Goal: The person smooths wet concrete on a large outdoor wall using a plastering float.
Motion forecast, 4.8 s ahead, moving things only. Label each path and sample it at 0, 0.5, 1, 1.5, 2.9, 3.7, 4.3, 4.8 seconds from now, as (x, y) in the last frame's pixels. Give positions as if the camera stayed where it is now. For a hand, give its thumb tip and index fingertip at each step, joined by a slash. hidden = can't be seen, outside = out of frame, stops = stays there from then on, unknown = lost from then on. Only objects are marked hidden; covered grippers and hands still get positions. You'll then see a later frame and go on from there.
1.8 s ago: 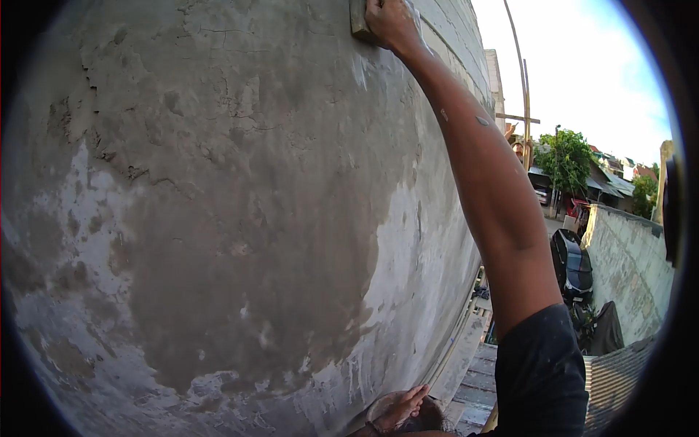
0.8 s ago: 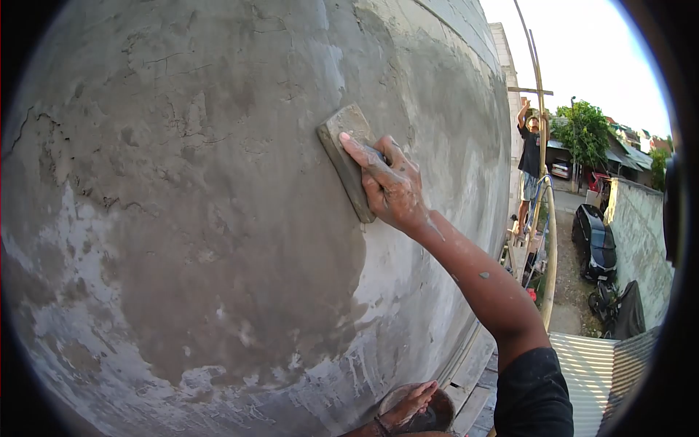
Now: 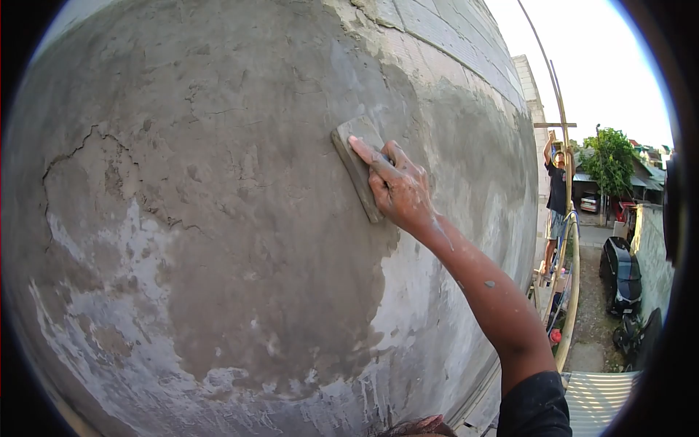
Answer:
plastering float with blue handle: (364, 166) (302, 46) (300, 121) (391, 327) (154, 205) (146, 214) (157, 210) (150, 201)
right hand: (376, 166)/(355, 135) (298, 31)/(293, 13) (313, 121)/(290, 88) (407, 334)/(370, 321) (176, 198)/(126, 192) (147, 210)/(130, 181) (183, 206)/(128, 191) (165, 190)/(118, 180)

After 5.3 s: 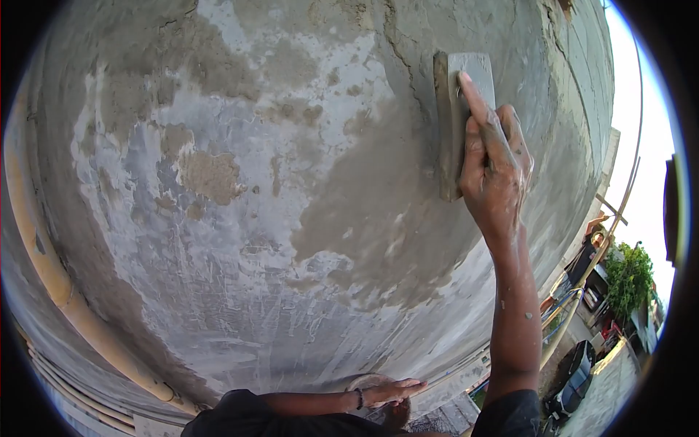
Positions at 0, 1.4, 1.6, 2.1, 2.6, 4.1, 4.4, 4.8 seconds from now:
plastering float with blue handle: (463, 118) (398, 404) (396, 403) (401, 404) (440, 397) (441, 133) (403, 77) (416, 77)
left hand: (417, 388)/(421, 386) (462, 366)/(462, 362) (458, 370)/(462, 365) (452, 376)/(459, 363) (453, 348)/(450, 361) (423, 363)/(422, 378) (426, 362)/(424, 378) (428, 368)/(423, 379)
right hand: (471, 127)/(462, 76) (387, 363)/(391, 350) (401, 361)/(402, 351) (426, 371)/(419, 370) (443, 392)/(434, 388) (438, 133)/(424, 101) (422, 94)/(399, 50) (432, 84)/(414, 40)

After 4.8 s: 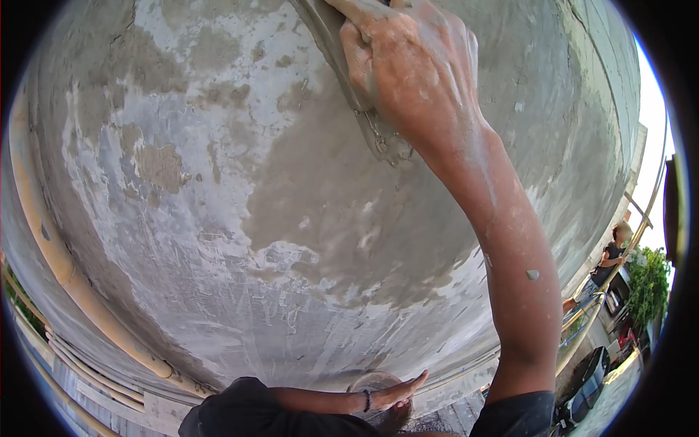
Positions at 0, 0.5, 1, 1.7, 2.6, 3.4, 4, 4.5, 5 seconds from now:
plastering float with blue handle: (347, 31) (351, 36) (360, 55) (395, 120) (344, 5) (308, 114) (288, 208) (332, 230) (362, 236)
left hand: (423, 373)/(421, 382) (421, 372)/(422, 382) (418, 375)/(418, 379) (420, 379)/(417, 382) (425, 375)/(421, 390) (424, 376)/(424, 387) (427, 387)/(426, 385) stops
right hand: (373, 36)/outside (379, 58)/(327, 11) (389, 70)/(337, 17) (402, 134)/(363, 87) outside (322, 160)/(279, 116) (315, 233)/(273, 205) (358, 251)/(328, 228) (377, 262)/(358, 241)

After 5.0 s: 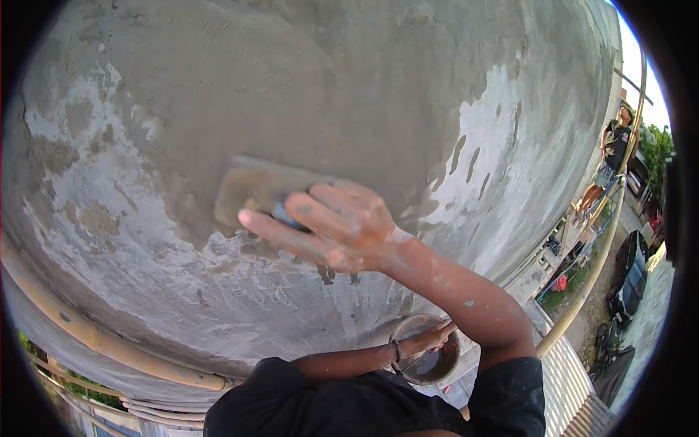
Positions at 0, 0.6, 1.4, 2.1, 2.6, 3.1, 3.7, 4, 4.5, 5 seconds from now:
plastering float with blue handle: (275, 200) (351, 236) (302, 174) outside outside (301, 211) (402, 128) (391, 281) (341, 239) (359, 255)
left hand: (454, 321)/(458, 329) (455, 317)/(459, 325) (450, 316)/(452, 319) (447, 317)/(450, 325) (451, 317)/(449, 335) (455, 323)/(458, 327) (460, 330)/(460, 339) (458, 336)/(461, 336) (450, 337)/(453, 334) (439, 335)/(443, 336)
right hand: (313, 219)/(264, 210) (366, 239)/(328, 240) (334, 200)/(275, 188) outside unknown

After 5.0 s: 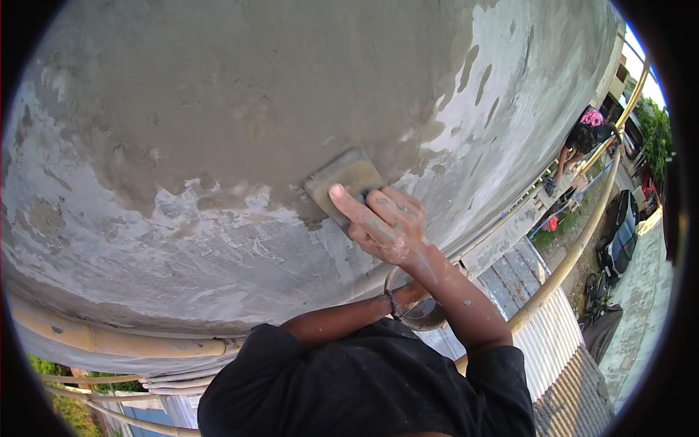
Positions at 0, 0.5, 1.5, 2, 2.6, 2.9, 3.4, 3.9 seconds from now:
plastering float with blue handle: (349, 193) (416, 217) (450, 284) (456, 300) (504, 262) (399, 191) (372, 194) (328, 135)
left hand: (442, 278)/(445, 278) (448, 268)/(453, 267) (479, 258)/(480, 250) (470, 268)/(476, 248) (451, 243)/(462, 258) (441, 259)/(451, 267) (442, 260)/(448, 270) (445, 265)/(448, 277)
right hand: (362, 217)/(335, 189) (417, 230)/(417, 205) (428, 282)/(428, 272) (459, 282)/(451, 280) (510, 266)/(514, 251) (410, 204)/(421, 170) (380, 206)/(377, 175) (351, 152)/(318, 149)

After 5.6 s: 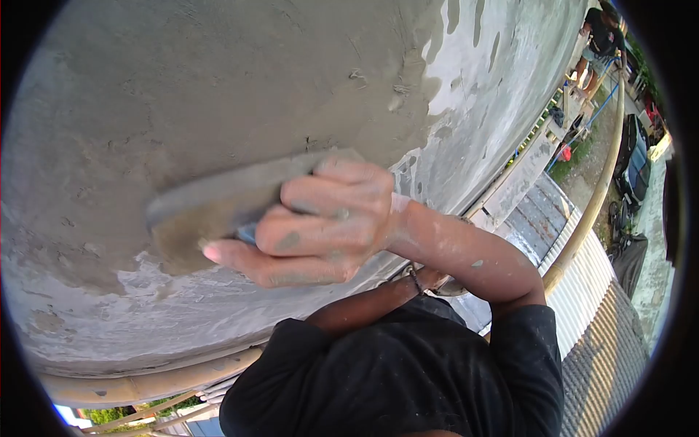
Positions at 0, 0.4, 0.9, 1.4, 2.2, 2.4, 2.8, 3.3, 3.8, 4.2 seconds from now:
plastering float with blue handle: (246, 208) (322, 205) (276, 145) (343, 213) (377, 165) (279, 220) (302, 198) (432, 105) (434, 46) (423, 33)
right hand: (284, 215)/(258, 226) (318, 199)/(320, 206) (312, 182)/(295, 198) (357, 206)/(335, 219) (381, 172)/(368, 171) (307, 229)/(286, 241) (340, 193)/(313, 198) (438, 115)/(433, 96) (445, 77)/(445, 48) (435, 62)/(433, 21)

